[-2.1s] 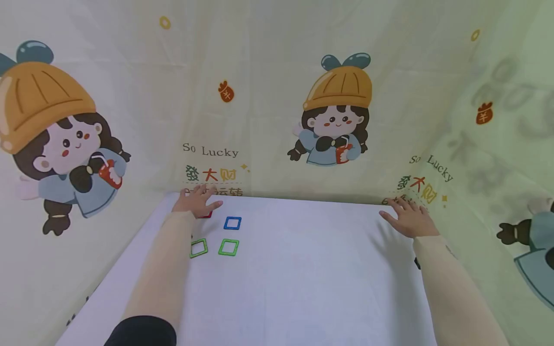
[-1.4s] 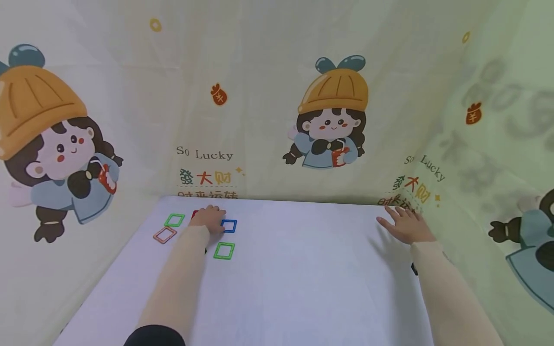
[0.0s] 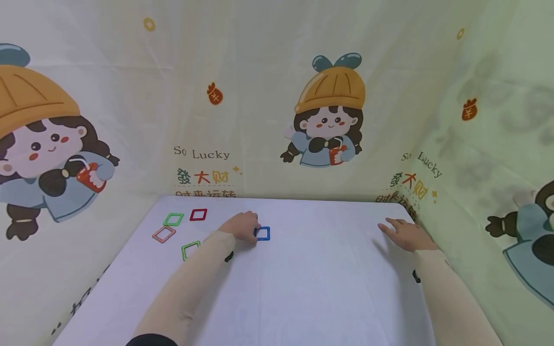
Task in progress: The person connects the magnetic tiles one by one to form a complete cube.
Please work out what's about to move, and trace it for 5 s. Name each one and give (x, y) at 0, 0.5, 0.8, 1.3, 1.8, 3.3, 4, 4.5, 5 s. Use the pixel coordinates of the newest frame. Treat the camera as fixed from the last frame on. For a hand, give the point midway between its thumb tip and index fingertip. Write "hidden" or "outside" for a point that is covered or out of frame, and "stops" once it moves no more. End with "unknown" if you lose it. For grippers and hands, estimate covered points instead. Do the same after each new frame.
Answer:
blue square magnetic tile: (262, 234) (276, 241) (285, 250) (304, 265) stops
green square magnetic tile: (222, 249) (222, 249) (222, 249) (222, 249) (222, 249) (232, 241) (254, 236) (274, 235) (294, 231)
left hand: (255, 238) (267, 247) (279, 254) (298, 269) (297, 268) (232, 246) (253, 242) (273, 240) (297, 235)
right hand: (387, 225) (385, 227) (385, 228) (385, 228) (372, 223) (373, 222) (372, 223) (363, 220) (341, 224)

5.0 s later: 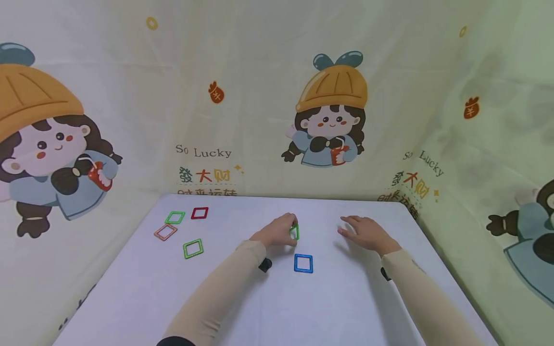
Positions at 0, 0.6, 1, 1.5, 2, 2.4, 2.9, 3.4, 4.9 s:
green square magnetic tile: (294, 233) (322, 252) (318, 256) (313, 258) stops
green and red square magnetic tile: (193, 249) (193, 249) (193, 249) (193, 249) (193, 249) (195, 248) (202, 240) (232, 233) (302, 244)
left hand: (297, 237) (324, 256) (320, 262) (307, 259) (217, 236) (193, 253) (200, 246) (228, 240) (299, 245)
right hand: (342, 226) (333, 245) (317, 265) stops

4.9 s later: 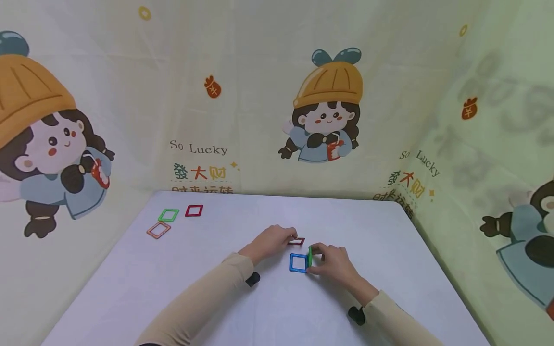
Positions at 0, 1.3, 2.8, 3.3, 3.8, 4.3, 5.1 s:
green and red square magnetic tile: (296, 241) (299, 248) (318, 251) (318, 255) stops
red square magnetic tile: (194, 210) (194, 210) (194, 210) (193, 210) (196, 211) (209, 214) (253, 215)
left hand: (294, 242) (299, 248) (184, 216) (180, 217) (182, 217) (198, 215) (247, 212)
right hand: (308, 264) (311, 251) (323, 266) (321, 271) stops

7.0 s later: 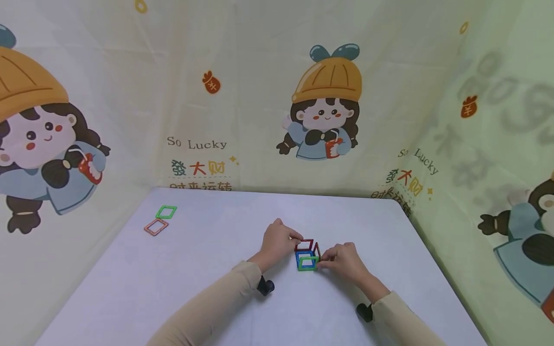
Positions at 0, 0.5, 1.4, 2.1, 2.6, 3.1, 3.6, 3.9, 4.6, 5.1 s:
red square magnetic tile: (304, 245) (306, 247) (305, 247) (307, 244) (311, 242) (317, 243) stops
pink and blue square magnetic tile: (156, 227) (156, 227) (156, 227) (156, 227) (156, 227) (158, 224) (193, 223) (229, 218) (270, 221) (269, 225)
left hand: (301, 241) (302, 243) (302, 244) (272, 230) (190, 213) (150, 231) (186, 221) (225, 215) (267, 218) (270, 224)
right hand: (319, 268) (318, 267) (320, 259) (314, 247) (320, 251) (323, 256) stops

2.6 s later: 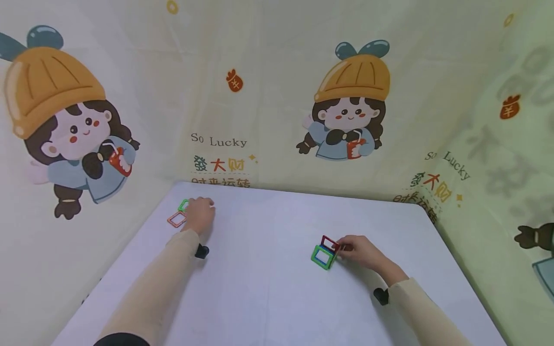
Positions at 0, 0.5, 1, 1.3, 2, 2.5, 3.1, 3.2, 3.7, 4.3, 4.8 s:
pink and blue square magnetic tile: (177, 219) (180, 218) (213, 218) (248, 216) (288, 221) (287, 224) (301, 229) (305, 227) (320, 241) (326, 248) (324, 247)
left hand: (210, 208) (173, 224) (206, 216) (244, 212) (285, 218) (288, 224) (303, 228) (306, 231) (322, 238) (329, 244) (323, 254)
right hand: (337, 254) (341, 259) (342, 260) (342, 261) (343, 262) (343, 262) (343, 264) (342, 266) (343, 265) (343, 264) (336, 253)

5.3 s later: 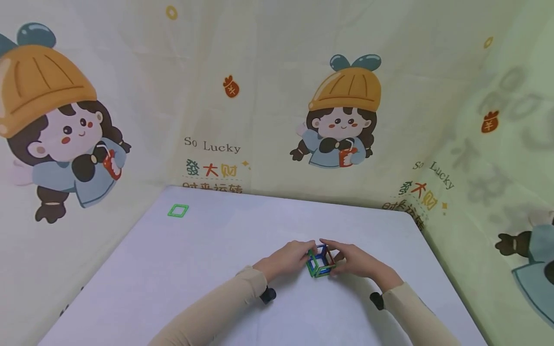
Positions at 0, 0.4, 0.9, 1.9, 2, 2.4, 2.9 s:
bright green square magnetic tile: (178, 210) (178, 210) (179, 211) (209, 214) (220, 216) (275, 231) (319, 251)
left hand: (313, 258) (297, 242) (174, 216) (203, 221) (214, 222) (269, 236) (313, 257)

